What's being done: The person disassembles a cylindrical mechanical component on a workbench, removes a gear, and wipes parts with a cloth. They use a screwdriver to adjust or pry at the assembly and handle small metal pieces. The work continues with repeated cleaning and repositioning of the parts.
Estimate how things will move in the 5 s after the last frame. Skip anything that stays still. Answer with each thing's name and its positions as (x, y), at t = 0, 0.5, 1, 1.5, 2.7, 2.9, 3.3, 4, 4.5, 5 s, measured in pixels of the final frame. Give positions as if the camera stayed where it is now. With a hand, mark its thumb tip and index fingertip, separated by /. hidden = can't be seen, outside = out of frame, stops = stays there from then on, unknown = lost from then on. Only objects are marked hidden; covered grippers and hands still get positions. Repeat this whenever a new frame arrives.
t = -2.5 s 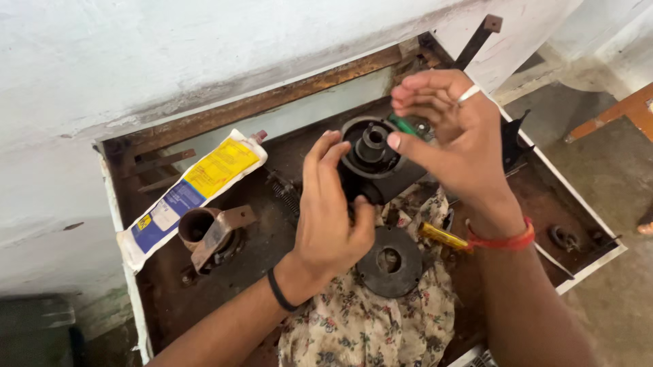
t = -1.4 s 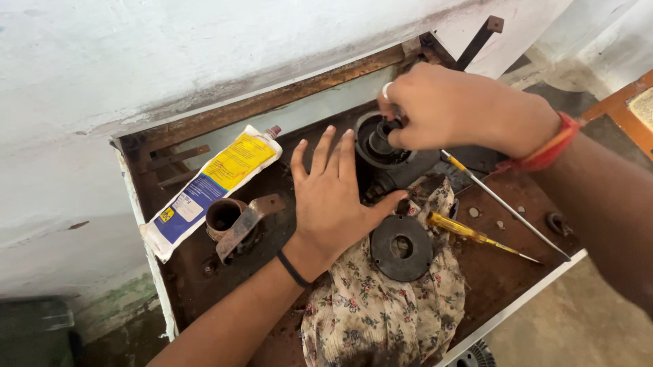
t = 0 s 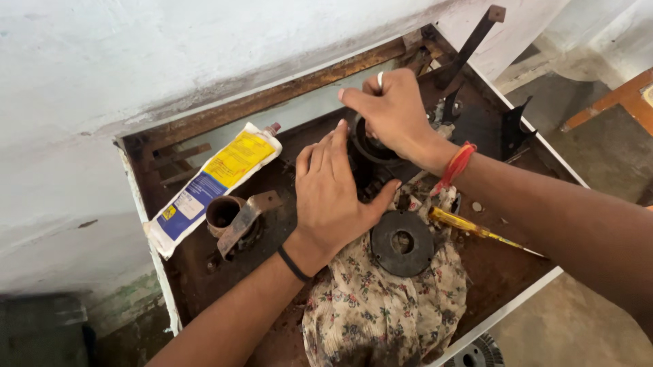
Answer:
metal gear with hollow shaft: (380, 138) (379, 137) (381, 134) (388, 119) (388, 119) (388, 119) (388, 119) (388, 119) (398, 115) (390, 123)
left hand: (395, 183)/(342, 124) (399, 187)/(345, 127) (399, 185)/(345, 122) (385, 174)/(339, 114) (444, 75)/(430, 80) (429, 83)/(417, 90) (441, 82)/(428, 83) (370, 182)/(360, 163) (402, 100)/(387, 125) (385, 119)/(369, 139)
right hand: (343, 92)/(372, 123) (349, 82)/(375, 116) (354, 64)/(375, 103) (452, 45)/(457, 84) (501, 69)/(521, 98) (500, 72)/(522, 98) (467, 123)/(480, 142) (447, 161)/(444, 168) (405, 119)/(415, 131) (395, 127)/(414, 131)

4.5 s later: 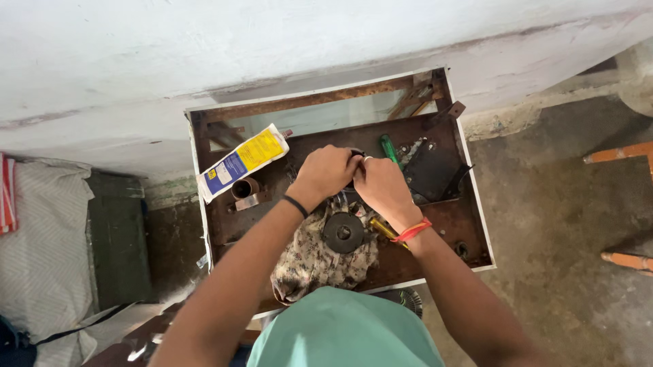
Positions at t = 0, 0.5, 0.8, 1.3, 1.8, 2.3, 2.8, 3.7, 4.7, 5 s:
metal gear with hollow shaft: (355, 163) (354, 162) (352, 162) (389, 125) (385, 141) (373, 139) (367, 141) (380, 164) (298, 146) (316, 154)
left hand: (357, 158)/(348, 166) (353, 158)/(342, 164) (355, 154)/(344, 161) (321, 102)/(316, 110) (350, 222)/(346, 221) (374, 151)/(400, 151) (377, 149)/(391, 152) (369, 186)/(362, 163) (300, 159)/(311, 158) (311, 165)/(329, 166)
right hand: (356, 168)/(363, 175) (349, 171)/(361, 175) (349, 167)/(360, 170) (402, 119)/(416, 135) (406, 135)/(407, 153) (389, 137)/(389, 152) (394, 151)/(384, 164) (379, 171)/(364, 161) (325, 267)/(334, 268) (322, 272)/(322, 269)

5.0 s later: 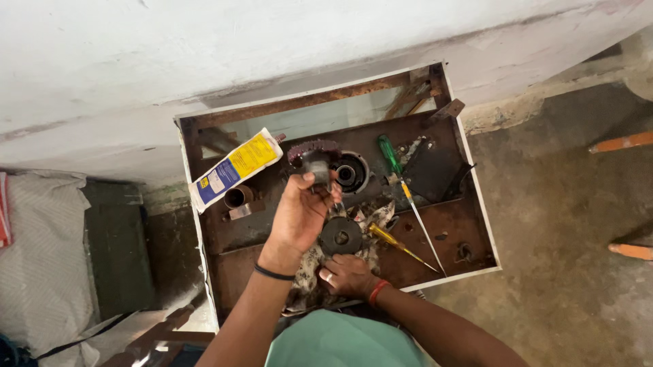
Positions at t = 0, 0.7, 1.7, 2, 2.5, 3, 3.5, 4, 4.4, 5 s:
metal gear with hollow shaft: (315, 161) (337, 174) (368, 161) (380, 162) (355, 156) (300, 148) (287, 157) (287, 174) (295, 184) (298, 161)
left hand: (311, 174)/(330, 173) (308, 188)/(347, 200) (365, 180)/(357, 189) (382, 188)/(356, 187) (340, 174)/(363, 181) (292, 170)/(300, 156) (263, 172)/(281, 152) (253, 162)/(277, 147) (267, 169)/(299, 164) (293, 157)/(307, 172)

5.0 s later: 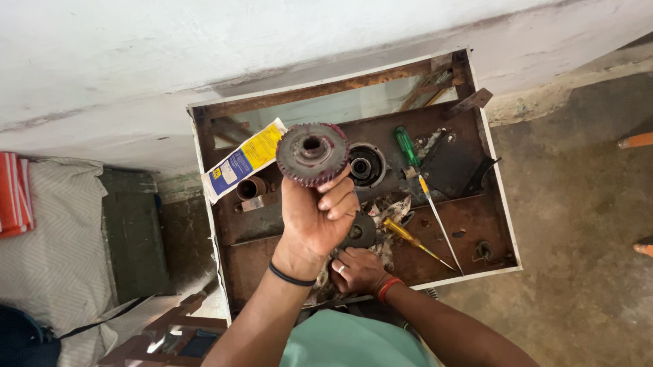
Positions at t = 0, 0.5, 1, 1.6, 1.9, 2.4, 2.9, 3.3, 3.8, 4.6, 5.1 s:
metal gear with hollow shaft: (312, 155) (335, 147) (362, 153) (365, 161) stops
left hand: (307, 151)/(322, 167) (307, 143)/(332, 159) (367, 151)/(346, 150) (375, 160)/(354, 152) (380, 163)/(361, 155) (381, 161)/(364, 156) (367, 177)/(367, 153) (368, 176)/(361, 164) (367, 175)/(362, 159) (367, 174)/(363, 161) (372, 171)/(356, 159)

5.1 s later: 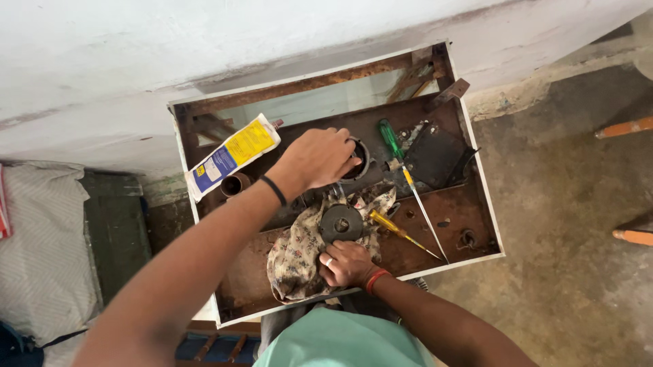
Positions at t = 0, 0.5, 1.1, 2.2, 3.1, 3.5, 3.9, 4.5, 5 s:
left hand: (358, 166)/(341, 155) (344, 165)/(326, 161) (318, 222)/(309, 221) (322, 237)/(318, 229) (322, 236)/(317, 229) (321, 237)/(316, 230) (321, 236)/(317, 230) (322, 236)/(317, 230) (306, 208)/(303, 207)
right hand: (324, 266)/(328, 263) (323, 265)/(326, 262) (389, 194)/(390, 180) (386, 152)/(390, 150) (392, 153)/(392, 155) (393, 151)/(396, 167) (397, 152)/(389, 154) (399, 150)/(392, 153) (396, 156)/(394, 159)

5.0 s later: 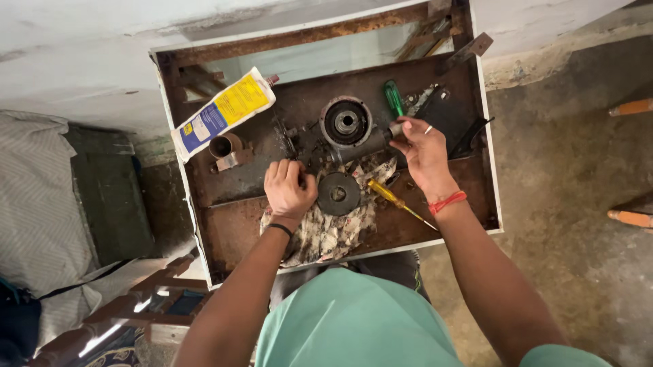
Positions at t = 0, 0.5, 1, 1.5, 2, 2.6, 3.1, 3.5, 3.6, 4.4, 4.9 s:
right hand: (407, 123)/(404, 126) (412, 118)/(404, 122) (416, 122)/(408, 116) (411, 119)/(405, 122) (414, 120)/(404, 120) (409, 116)/(403, 121) (407, 112)/(407, 131) (409, 117)/(406, 126) (410, 118)/(403, 121) (406, 118)/(403, 127) (402, 122)/(417, 150)

